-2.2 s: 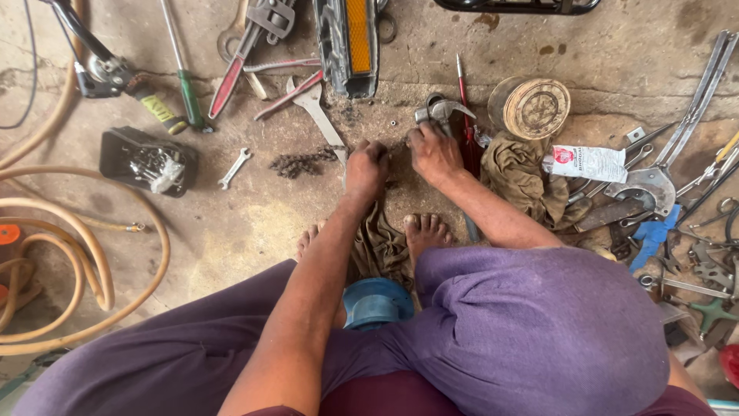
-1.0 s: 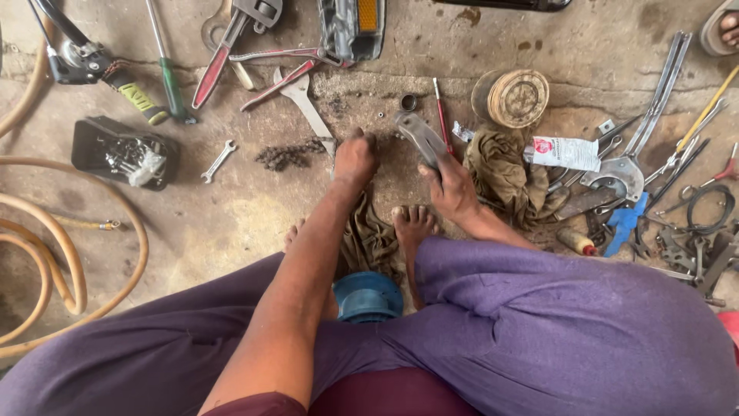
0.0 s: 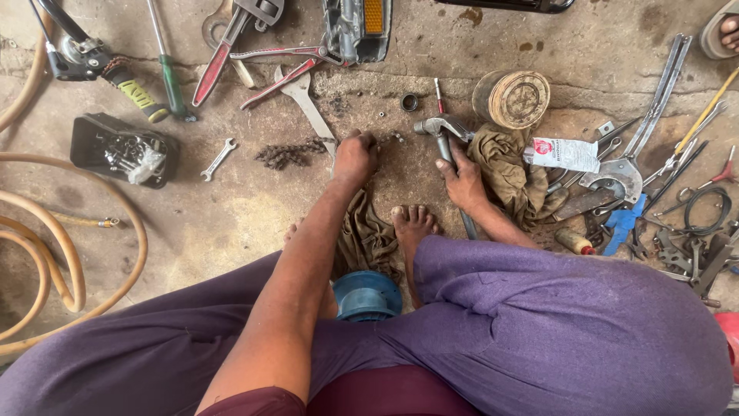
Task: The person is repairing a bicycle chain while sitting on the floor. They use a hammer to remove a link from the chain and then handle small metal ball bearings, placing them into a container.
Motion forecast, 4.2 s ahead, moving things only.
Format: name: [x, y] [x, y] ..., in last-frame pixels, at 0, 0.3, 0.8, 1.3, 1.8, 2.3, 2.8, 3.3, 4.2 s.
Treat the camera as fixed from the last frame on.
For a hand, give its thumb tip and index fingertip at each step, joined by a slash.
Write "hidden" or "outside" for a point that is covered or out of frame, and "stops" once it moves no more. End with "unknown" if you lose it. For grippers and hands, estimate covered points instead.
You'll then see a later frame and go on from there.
claw hammer: [450, 165] [450, 166] [449, 165] [438, 161] [428, 163] [424, 145] [417, 143] [402, 141] [454, 175]
bicycle chain: [297, 151] [297, 152] [296, 153] [297, 153] [297, 153] [298, 151] [298, 152] [294, 151] [661, 52]
left hand: [375, 147]/[376, 144] [376, 149]/[377, 147] [375, 144]/[375, 140] [366, 142]/[366, 141] [366, 142]/[367, 145] [363, 142]/[365, 136] [357, 137]/[361, 141] [360, 137]/[360, 135] [654, 69]/[665, 58]
right hand: [437, 163]/[451, 139] [437, 164]/[452, 141] [438, 165]/[449, 143] [427, 160]/[432, 135] [425, 170]/[422, 143] [419, 151]/[417, 123] [417, 148]/[409, 117] [416, 153]/[391, 128] [655, 86]/[728, 3]

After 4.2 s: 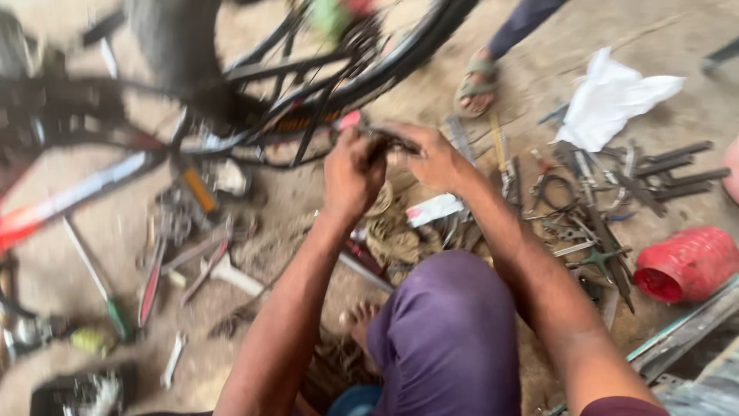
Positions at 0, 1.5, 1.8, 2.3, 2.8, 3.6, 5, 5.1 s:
bicycle chain: [379, 141] [408, 155] [389, 160] [337, 204] [294, 169] [235, 305] [240, 299] [241, 298]
left hand: [383, 148]/[382, 142] [466, 49]/[454, 56] [443, 56]/[432, 62] [383, 89]/[374, 87] [299, 183]/[287, 178] [285, 260]/[282, 259] stops
right hand: [389, 154]/[384, 113] [491, 31]/[491, 27] [468, 41]/[465, 31] [411, 72]/[403, 62] [321, 162]/[303, 151] [300, 246]/[289, 241] stops

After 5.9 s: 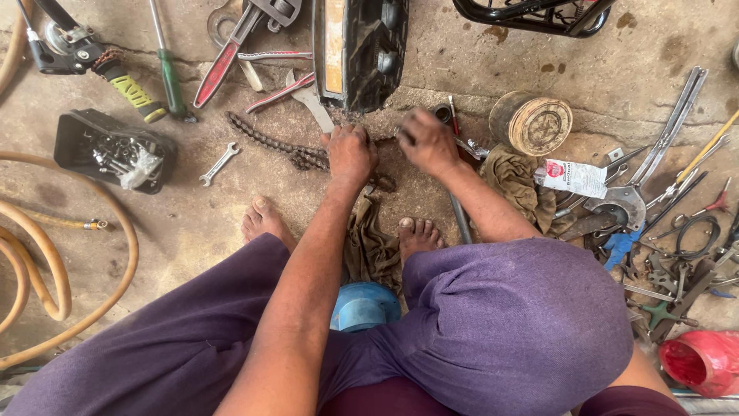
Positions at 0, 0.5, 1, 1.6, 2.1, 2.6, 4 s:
right hand: [399, 129]/[396, 118] [416, 128]/[417, 123] [403, 137]/[404, 129] [413, 124]/[415, 120] [413, 125]/[414, 122] [402, 135]/[402, 126] [437, 162]/[437, 148]

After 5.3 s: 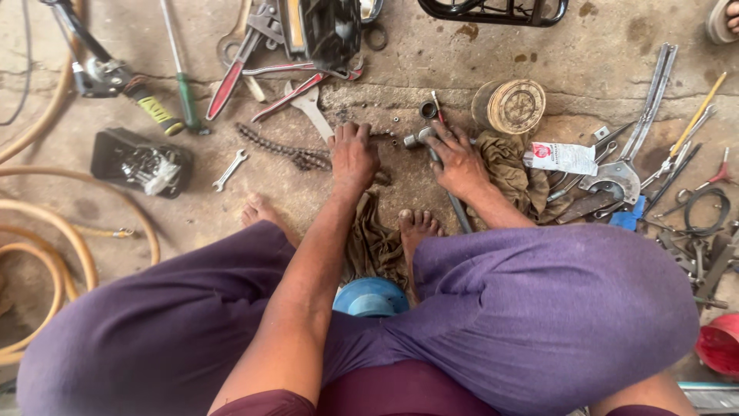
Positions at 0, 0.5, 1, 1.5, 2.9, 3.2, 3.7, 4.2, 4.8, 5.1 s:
bicycle chain: [307, 157] [312, 145] [304, 167] [347, 190] [359, 183] [359, 190] [328, 169] [272, 211] [306, 165] [304, 170]
left hand: [370, 145]/[368, 129] [400, 126]/[401, 120] [440, 125]/[439, 128] [374, 168]/[374, 168] [366, 170]/[390, 171] [374, 172]/[398, 178] [366, 157]/[380, 157] [352, 187]/[330, 168] [351, 167]/[338, 148] [350, 162]/[338, 148]
right hand: [434, 166]/[428, 137] [426, 144]/[426, 108] [450, 123]/[446, 109] [387, 165]/[380, 162] [387, 117]/[386, 122] [396, 118]/[393, 120] [410, 108]/[394, 108] [422, 157]/[404, 145] [386, 111]/[384, 120] [401, 116]/[377, 119]

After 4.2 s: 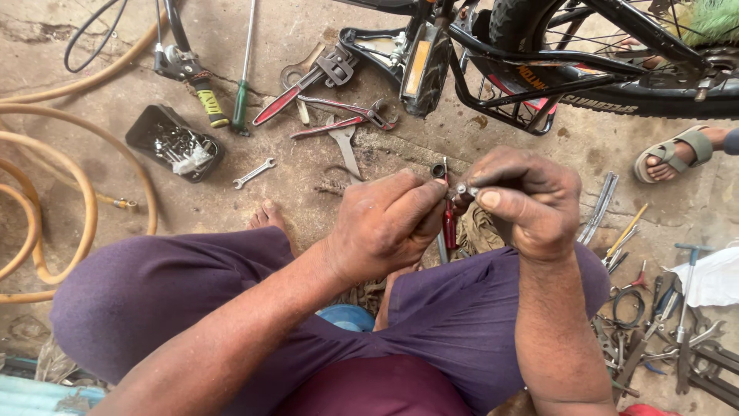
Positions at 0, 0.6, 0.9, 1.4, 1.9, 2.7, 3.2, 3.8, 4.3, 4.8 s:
bicycle chain: [453, 193] [437, 177] [438, 179] [424, 184] [344, 196] [324, 212] [317, 211] [315, 211] [316, 210] [307, 207]
left hand: [443, 202]/[442, 185] [426, 193]/[426, 177] [427, 189]/[425, 177] [429, 190]/[426, 173] [426, 169]/[426, 164] [378, 199]/[378, 195] [367, 182]/[366, 181] [365, 184]/[365, 180] [373, 183]/[363, 173] [407, 157]/[405, 152]
right hand: [489, 195]/[480, 185] [457, 163]/[448, 169] [467, 169]/[448, 167] [435, 178]/[426, 166] [451, 161]/[437, 155] [404, 194]/[402, 180] [392, 168]/[390, 167] [394, 174]/[393, 166] [391, 176]/[394, 157] [481, 193]/[514, 160]

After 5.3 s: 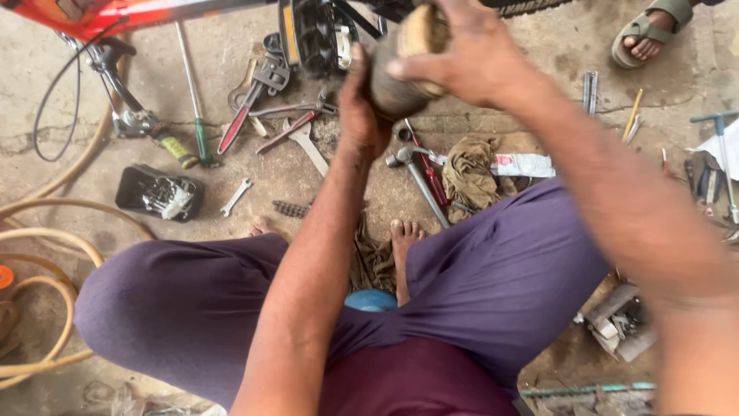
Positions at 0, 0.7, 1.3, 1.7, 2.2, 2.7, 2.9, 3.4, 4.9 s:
grimy round jar: [396, 76] [364, 115] [358, 119] [333, 117] [341, 117] [364, 96] [365, 106] [351, 106] [383, 134]
round tan jar lid: [424, 49] [386, 110] [373, 114] [397, 99] [409, 103] stops
left hand: [356, 58]/[389, 47] [340, 86]/[358, 89] [335, 90]/[352, 100] [292, 93]/[325, 85] [300, 93]/[331, 87] [327, 77]/[352, 71] [332, 83]/[358, 76] [317, 74]/[345, 72] [358, 106]/[383, 110]
right hand: [397, 78]/[425, 9] [368, 111]/[392, 62] [361, 121]/[384, 88] [392, 123]/[392, 69] [410, 100]/[405, 96] [357, 119]/[352, 104] [358, 115]/[356, 109] [354, 128]/[350, 121] [351, 133]/[353, 130]

